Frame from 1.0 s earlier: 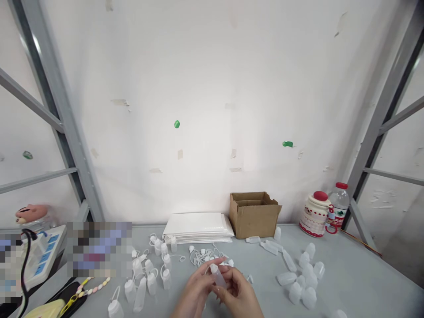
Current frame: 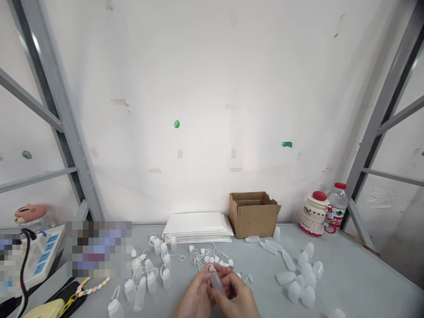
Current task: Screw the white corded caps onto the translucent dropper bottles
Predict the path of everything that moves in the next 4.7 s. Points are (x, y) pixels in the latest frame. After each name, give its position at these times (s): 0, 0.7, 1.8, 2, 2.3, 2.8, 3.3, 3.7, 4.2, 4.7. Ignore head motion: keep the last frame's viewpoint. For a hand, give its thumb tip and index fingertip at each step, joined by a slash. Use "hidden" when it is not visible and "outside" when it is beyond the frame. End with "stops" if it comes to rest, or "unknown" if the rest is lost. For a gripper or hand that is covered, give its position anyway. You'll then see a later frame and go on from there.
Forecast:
white cap cord: (211, 270) (212, 264) (215, 262) (210, 265) (212, 269) (210, 265) (211, 264) (211, 265) (211, 262) (211, 256)
left hand: (212, 272)/(220, 270) (211, 267)/(221, 261) (211, 264)/(226, 262) (208, 257)/(222, 262) (212, 262)/(222, 273) (210, 257)/(222, 266) (210, 262)/(220, 261) (209, 264)/(221, 262) stops
right hand: (211, 286)/(216, 289) (216, 278)/(213, 289) (222, 279)/(212, 288) (218, 284)/(208, 293) (217, 285)/(208, 294) (219, 276)/(208, 291) (216, 280)/(211, 290) (216, 279)/(211, 291) (218, 279)/(209, 290) (219, 279)/(210, 293)

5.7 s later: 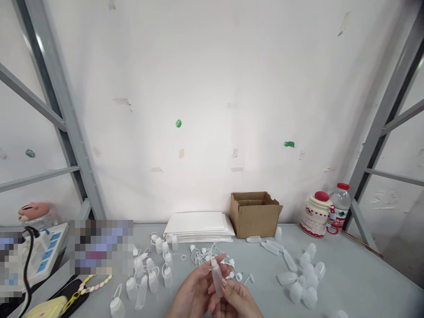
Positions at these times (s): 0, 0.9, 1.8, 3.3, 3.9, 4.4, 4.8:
translucent dropper bottle: (217, 280) (218, 279) (229, 270) (238, 255) (229, 260) (229, 262) (227, 265)
white cap cord: (212, 254) (212, 248) (210, 256) (236, 230) (220, 243) (216, 244) (213, 247)
left hand: (212, 263)/(223, 256) (201, 254)/(211, 248) (215, 271)/(212, 262) (205, 279)/(208, 271) (210, 265)/(213, 260) unknown
right hand: (221, 280)/(212, 295) (221, 279)/(211, 293) (227, 276)/(228, 270) (241, 260)/(230, 269) (231, 265)/(226, 268) (228, 266)/(228, 267) (227, 269)/(224, 270)

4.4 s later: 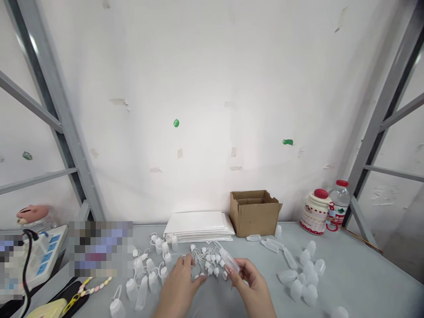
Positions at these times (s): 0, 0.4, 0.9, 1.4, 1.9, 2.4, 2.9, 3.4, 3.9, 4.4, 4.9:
translucent dropper bottle: (229, 261) (227, 264) (223, 271) (221, 277) (221, 280) (221, 283) (219, 281) (219, 275) stops
white cap cord: (216, 243) (213, 247) (214, 251) (211, 255) hidden hidden hidden (208, 257) (208, 257) (207, 258) hidden
white dropper cap: hidden (198, 275) (207, 259) (210, 260) (214, 267) stops
right hand: (228, 265)/(228, 266) (227, 268)/(225, 270) (220, 275)/(218, 277) (218, 286)/(225, 291) (224, 283)/(226, 294) (222, 286)/(226, 298) (212, 286)/(221, 291) (223, 269)/(215, 281) (225, 263)/(216, 294) (221, 268)/(215, 300) (223, 269)/(218, 295)

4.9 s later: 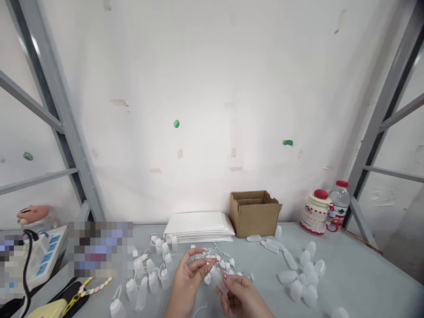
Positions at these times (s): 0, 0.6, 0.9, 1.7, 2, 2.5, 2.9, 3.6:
translucent dropper bottle: (218, 277) (218, 278) (217, 282) (225, 267) (224, 270) (222, 275) stops
white cap cord: hidden hidden hidden (210, 257) (201, 255) (200, 264) stops
white dropper cap: (212, 267) (212, 269) (212, 270) (218, 258) (215, 259) (211, 266) stops
left hand: (212, 262)/(205, 253) (210, 261)/(205, 255) (212, 261)/(207, 256) (211, 260)/(211, 269) (199, 249)/(200, 247) (203, 252)/(206, 251) (204, 253)/(207, 252) (205, 256)/(207, 253)
right hand: (223, 269)/(219, 295) (219, 279)/(218, 287) (222, 275)/(214, 295) (227, 266)/(223, 276) (224, 269)/(220, 276) (219, 277)/(219, 287) stops

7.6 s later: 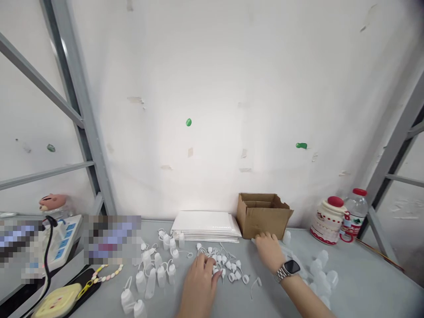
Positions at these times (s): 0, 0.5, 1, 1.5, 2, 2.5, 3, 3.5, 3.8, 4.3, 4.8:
translucent dropper bottle: (258, 240) (232, 269) (224, 275) (224, 277) (226, 273) (229, 274) (226, 273) (226, 278) stops
white cap cord: hidden (203, 307) (215, 264) (219, 262) (223, 254) (225, 255) (222, 261) stops
left hand: (213, 267)/(216, 267) outside/(199, 311) (214, 265)/(212, 267) (218, 257)/(217, 263) (220, 262)/(222, 259) (223, 265)/(223, 258) (222, 265)/(227, 264) (223, 267)/(231, 264) (224, 271)/(232, 269) (219, 264)/(231, 264) (219, 260)/(231, 264)
right hand: (262, 240)/(257, 244) (234, 272)/(231, 267) (221, 282)/(221, 277) (220, 282)/(220, 281) (222, 280)/(224, 278) (226, 279)/(227, 277) (224, 277)/(223, 274) (221, 280)/(222, 284) (221, 281)/(224, 287) (226, 276)/(226, 289) (232, 275)/(223, 289)

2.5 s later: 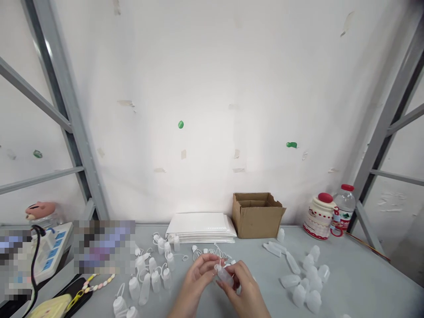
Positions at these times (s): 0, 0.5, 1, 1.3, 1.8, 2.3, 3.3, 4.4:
left hand: (217, 266)/(218, 259) (216, 266)/(222, 266) (217, 269)/(226, 265) (218, 272)/(226, 270) (213, 266)/(225, 265) (213, 261)/(226, 265) (214, 267)/(228, 260) (217, 271)/(224, 268)
right hand: (222, 280)/(223, 279) (218, 279)/(218, 275) (216, 282)/(218, 286) (216, 283)/(219, 288) (220, 277)/(221, 290) (225, 275)/(217, 291) (227, 272)/(214, 285) (224, 279)/(218, 295)

